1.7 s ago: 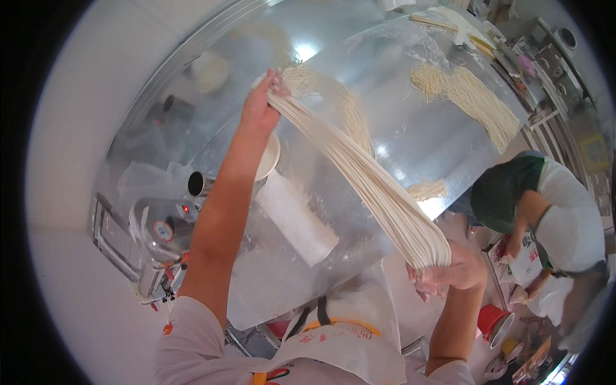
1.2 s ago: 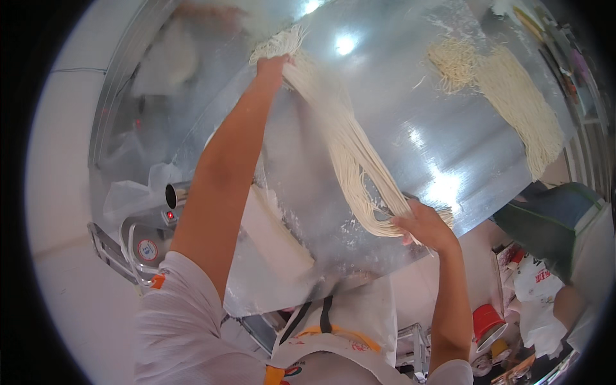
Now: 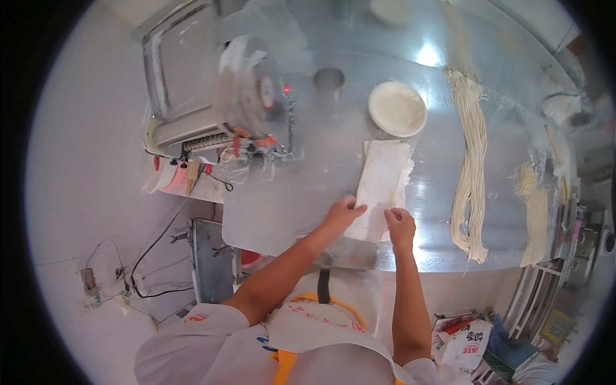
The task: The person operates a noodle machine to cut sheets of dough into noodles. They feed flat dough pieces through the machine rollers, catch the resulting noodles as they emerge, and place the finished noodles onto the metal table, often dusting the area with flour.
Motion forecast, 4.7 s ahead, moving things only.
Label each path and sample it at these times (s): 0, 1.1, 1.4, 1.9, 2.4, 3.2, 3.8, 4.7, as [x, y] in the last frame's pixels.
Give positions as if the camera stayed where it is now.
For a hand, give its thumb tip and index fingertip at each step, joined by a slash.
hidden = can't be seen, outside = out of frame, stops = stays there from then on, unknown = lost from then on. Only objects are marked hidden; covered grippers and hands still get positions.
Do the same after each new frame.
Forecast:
flat white dough sheet: [381, 190] [149, 46] [184, 39] [199, 49] [182, 68] [215, 57] [205, 65] [191, 79]
left hand: [366, 209]/[359, 210] [155, 95]/[166, 85] [189, 76]/[192, 72] [204, 85]/[194, 81] [185, 94]/[180, 96] [218, 143]/[219, 124] [220, 139]/[217, 118] [251, 148]/[236, 131]
right hand: [388, 211]/[392, 212] outside [168, 1]/outside [192, 8]/[202, 5] [195, 53]/[189, 30] [208, 49]/[208, 24] [205, 58]/[203, 32] [202, 72]/[200, 47]

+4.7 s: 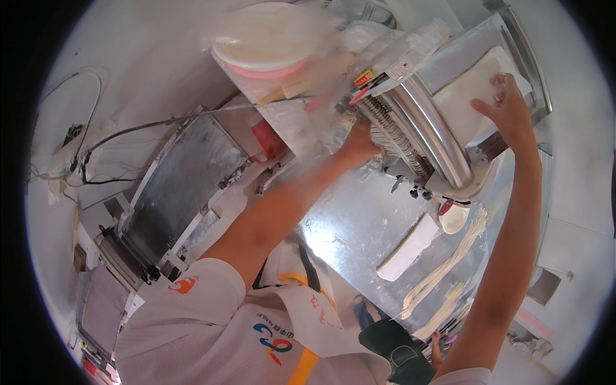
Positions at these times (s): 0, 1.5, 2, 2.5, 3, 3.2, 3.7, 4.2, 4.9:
flat white dough sheet: [474, 98] [480, 103] [483, 105] [481, 112] [502, 152] stops
bundle of long noodles: [385, 141] [369, 158] [362, 164] [355, 170] [345, 175] [347, 180] [344, 185] [348, 188] [343, 192]
left hand: [383, 149]/[379, 113] [365, 179]/[360, 182] [352, 190]/[349, 193] [339, 200]/[336, 202] [325, 207]/[321, 210] [325, 213]/[323, 217] [310, 227]/[312, 229] [292, 212]/[297, 209] [385, 157]/[389, 147]
right hand: [477, 103]/[495, 84] [465, 115]/[481, 95] [460, 114]/[473, 98] [456, 109]/[464, 96] [457, 137]/[467, 128] [368, 216]/[373, 216] [311, 212]/[304, 211] [310, 223]/[308, 214] [299, 236]/[297, 226]

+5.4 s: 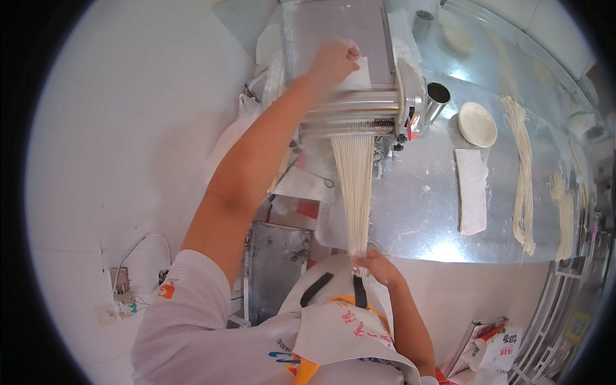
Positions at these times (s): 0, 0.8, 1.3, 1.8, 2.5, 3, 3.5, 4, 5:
bundle of long noodles: [356, 198] [356, 204] [353, 207] [355, 219] [354, 241] [354, 244] [357, 258] [392, 284] [573, 183]
left hand: [358, 67]/[356, 57] [365, 74]/[365, 67] [336, 190]/[327, 200] [352, 174]/[373, 182] [369, 158]/[373, 157] [366, 162]/[371, 165] [366, 177]/[371, 182] [358, 189]/[363, 192] [530, 99]/[530, 102]
right hand: [354, 261]/[352, 259] [351, 278]/[351, 277] [353, 284]/[351, 282] [356, 306]/[349, 295] [359, 337]/[353, 328] [362, 356]/[355, 348] [369, 372]/[358, 358] [424, 384]/[412, 379] [587, 261]/[584, 256]

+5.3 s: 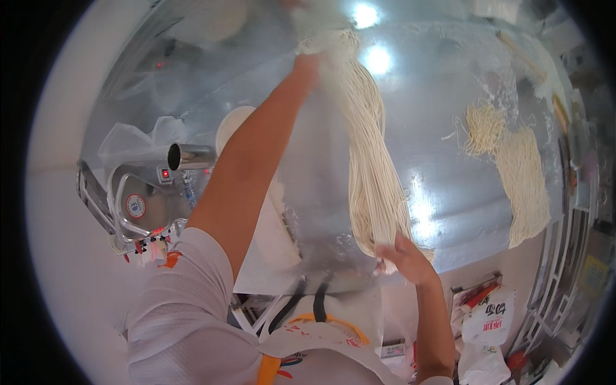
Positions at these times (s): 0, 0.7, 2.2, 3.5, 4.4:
flat white dough sheet: [275, 226] [275, 226] [260, 239] [93, 203] [111, 177]
left hand: [326, 52]/[329, 54] [276, 165]/[270, 163] [256, 251]/[263, 251] [204, 261]/[209, 261] [202, 268]/[209, 268]
right hand: [379, 255]/[377, 248] [352, 264]/[352, 259] [265, 257]/[270, 246] [65, 201]/[68, 189] [82, 171]/[85, 159]

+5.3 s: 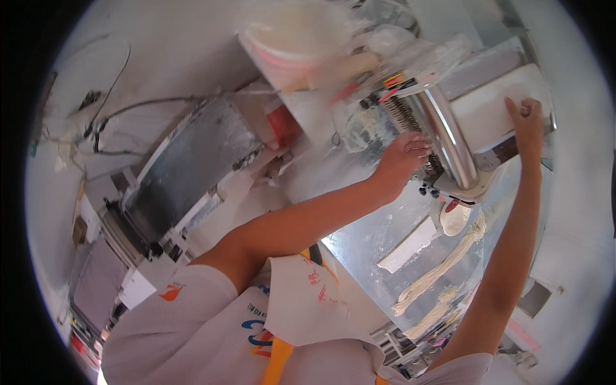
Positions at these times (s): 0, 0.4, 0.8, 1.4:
left hand: [423, 156]/[423, 138] [435, 159]/[428, 127] [438, 159]/[425, 127] [386, 155]/[380, 133]
right hand: [509, 100]/[524, 101] [507, 102]/[521, 104] [503, 104]/[519, 104] [496, 106]/[513, 108]

